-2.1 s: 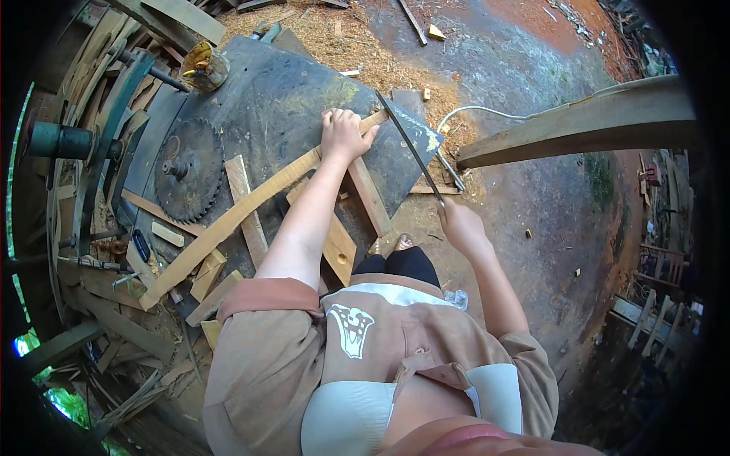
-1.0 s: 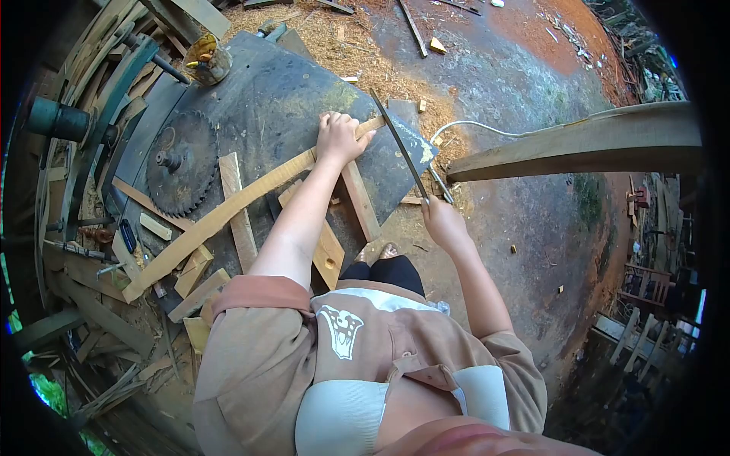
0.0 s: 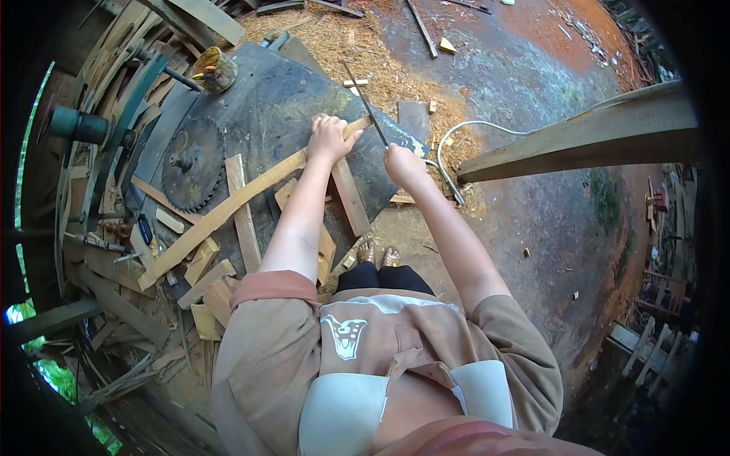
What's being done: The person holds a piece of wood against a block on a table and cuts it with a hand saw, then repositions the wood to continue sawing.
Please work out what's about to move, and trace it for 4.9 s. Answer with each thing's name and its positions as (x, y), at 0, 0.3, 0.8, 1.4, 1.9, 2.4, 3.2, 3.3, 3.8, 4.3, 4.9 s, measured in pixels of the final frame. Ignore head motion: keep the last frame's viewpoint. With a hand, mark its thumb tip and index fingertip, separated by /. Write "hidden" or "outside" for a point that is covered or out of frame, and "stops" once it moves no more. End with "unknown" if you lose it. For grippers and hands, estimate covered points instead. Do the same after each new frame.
dark saw blade with white-wrapped grip: (366, 104) (377, 124) (375, 122) (375, 122) (368, 107) (385, 149) (388, 151) (380, 132) (387, 150) (370, 119) (383, 138)
long light wooden strip: (248, 193) (250, 207) (258, 203) (254, 202) (253, 202) (253, 203) (251, 203) (251, 203) (251, 205) (248, 208) (252, 211)
left hand: (359, 132)/(341, 130) (368, 153)/(352, 148) (368, 151)/(350, 147) (368, 150)/(350, 145) (367, 152)/(351, 147) (367, 149)/(350, 146) (366, 150)/(350, 145) (366, 150)/(350, 145) (366, 149)/(349, 144) (364, 147)/(348, 143) (364, 141)/(346, 138)
right hand: (392, 155)/(391, 157) (402, 176)/(402, 178) (400, 177)/(400, 179) (396, 175)/(400, 178) (386, 158)/(394, 164) (408, 205)/(415, 209) (408, 211)/(415, 213) (400, 187)/(407, 191) (409, 209)/(415, 211) (397, 169)/(402, 173) (408, 190)/(414, 192)

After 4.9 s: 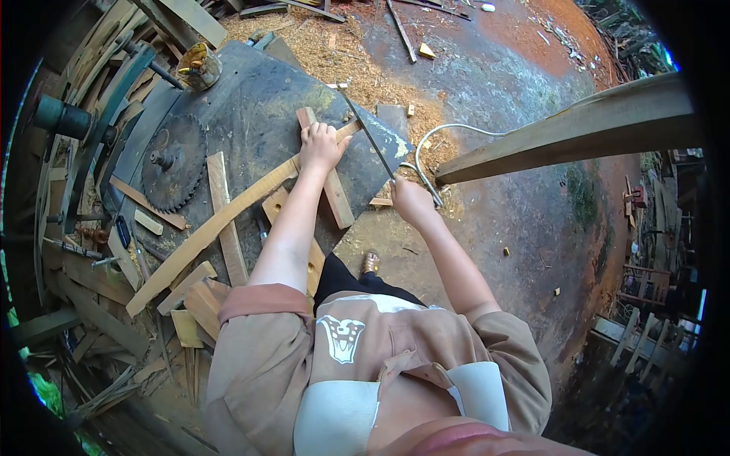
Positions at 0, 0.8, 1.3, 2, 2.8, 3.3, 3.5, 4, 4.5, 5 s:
dark saw blade with white-wrapped grip: (368, 135) (365, 133) (358, 122) (355, 115) (371, 145) (360, 126) (374, 151) (351, 110) (380, 158) (351, 108)
right hand: (393, 185)/(399, 188) (396, 183)/(399, 187) (384, 178)/(386, 180) (379, 162)/(380, 166) (401, 201)/(404, 203) (387, 181)/(390, 183) (399, 209)/(405, 211) (374, 155)/(380, 160) (405, 215)/(412, 219) (375, 153)/(376, 155)

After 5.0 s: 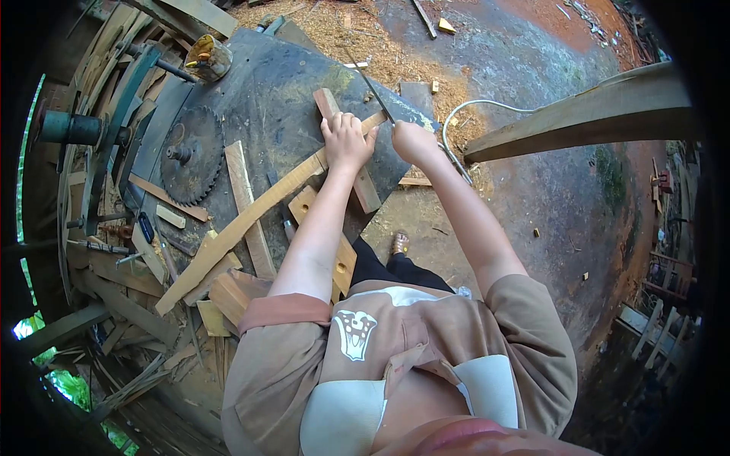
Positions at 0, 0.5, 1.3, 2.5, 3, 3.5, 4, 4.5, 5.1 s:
dark saw blade with white-wrapped grip: (371, 88) (408, 145) (392, 120) (402, 87) (401, 126) (419, 126) (396, 128) (395, 134) (411, 129)
long light wooden strip: (261, 205) (263, 203) (264, 204) (258, 210) (259, 228) stops
left hand: (375, 128)/(356, 121) (375, 129)/(356, 123) (376, 128)/(356, 124) (377, 127)/(355, 117) (422, 138)/(423, 136) (444, 142)/(444, 145) (423, 138)/(424, 141) (420, 140)/(420, 143) (434, 146)/(433, 150)
right hand: (400, 134)/(400, 136) (436, 207)/(442, 210) (418, 175)/(426, 180) (421, 155)/(424, 164) (436, 204)/(436, 202) (441, 222)/(454, 174) (471, 205)/(464, 174) (478, 220)/(471, 232) (464, 220)/(459, 229)

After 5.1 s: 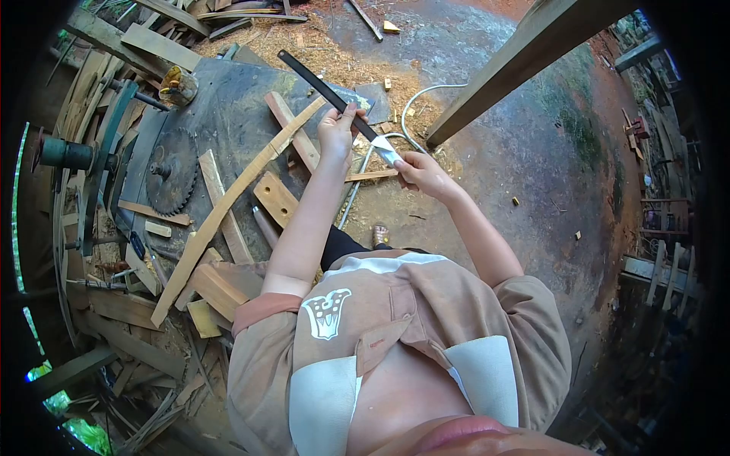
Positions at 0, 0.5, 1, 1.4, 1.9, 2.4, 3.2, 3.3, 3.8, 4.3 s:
dark saw blade with white-wrapped grip: (330, 95) (342, 91) (340, 92) (318, 87) (310, 87) (312, 86) (324, 99) (312, 89) (333, 109) (309, 86)
left hand: (352, 104)/(355, 108) (365, 107)/(367, 111) (320, 108)/(306, 102) (310, 120)/(297, 112) stops
right hand: (396, 159)/(396, 171) (375, 149)/(368, 158) (369, 133)/(371, 145) (341, 119)/(350, 128) (340, 119)/(345, 122) (340, 119)/(345, 121) (357, 131)/(362, 133) (342, 119)/(345, 120) (364, 151)/(370, 153) (341, 115)/(344, 118)

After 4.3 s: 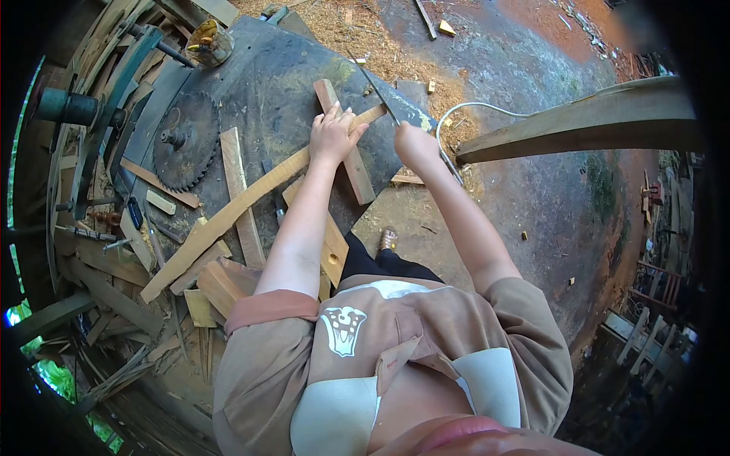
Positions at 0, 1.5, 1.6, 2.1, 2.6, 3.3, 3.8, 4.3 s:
dark saw blade with white-wrapped grip: (374, 88) (396, 123) (401, 133) (383, 100) (375, 85) (399, 127) (393, 119) (385, 104)
right hand: (403, 134)/(404, 136) (420, 179)/(424, 180) (426, 190)/(431, 191) (411, 150)/(414, 153) (401, 135)/(401, 136) (426, 183)/(430, 186) (424, 177)/(424, 179) (418, 153)/(419, 157)

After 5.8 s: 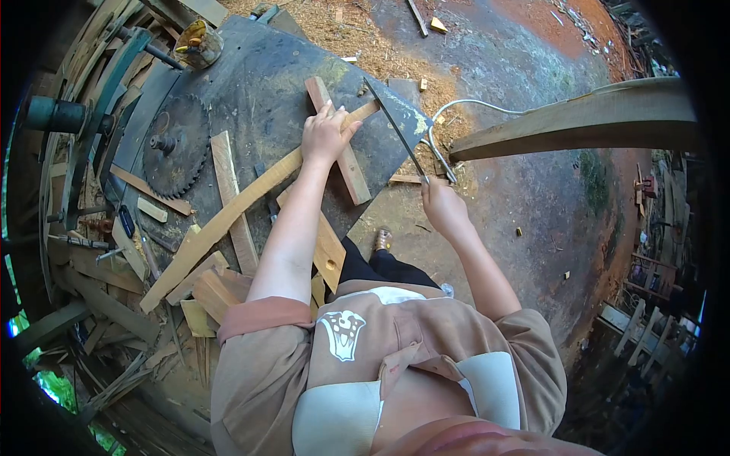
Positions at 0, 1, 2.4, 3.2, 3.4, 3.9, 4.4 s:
dark saw blade with white-wrapped grip: (397, 129) (366, 86) (392, 124) (395, 127) (368, 85) (397, 130) (365, 81)
right hand: (425, 184)/(428, 189) (395, 128)/(400, 134) (417, 179)/(422, 182) (425, 185)/(430, 191) (392, 130)/(398, 138) (425, 187)/(431, 192) (394, 130)/(396, 134)

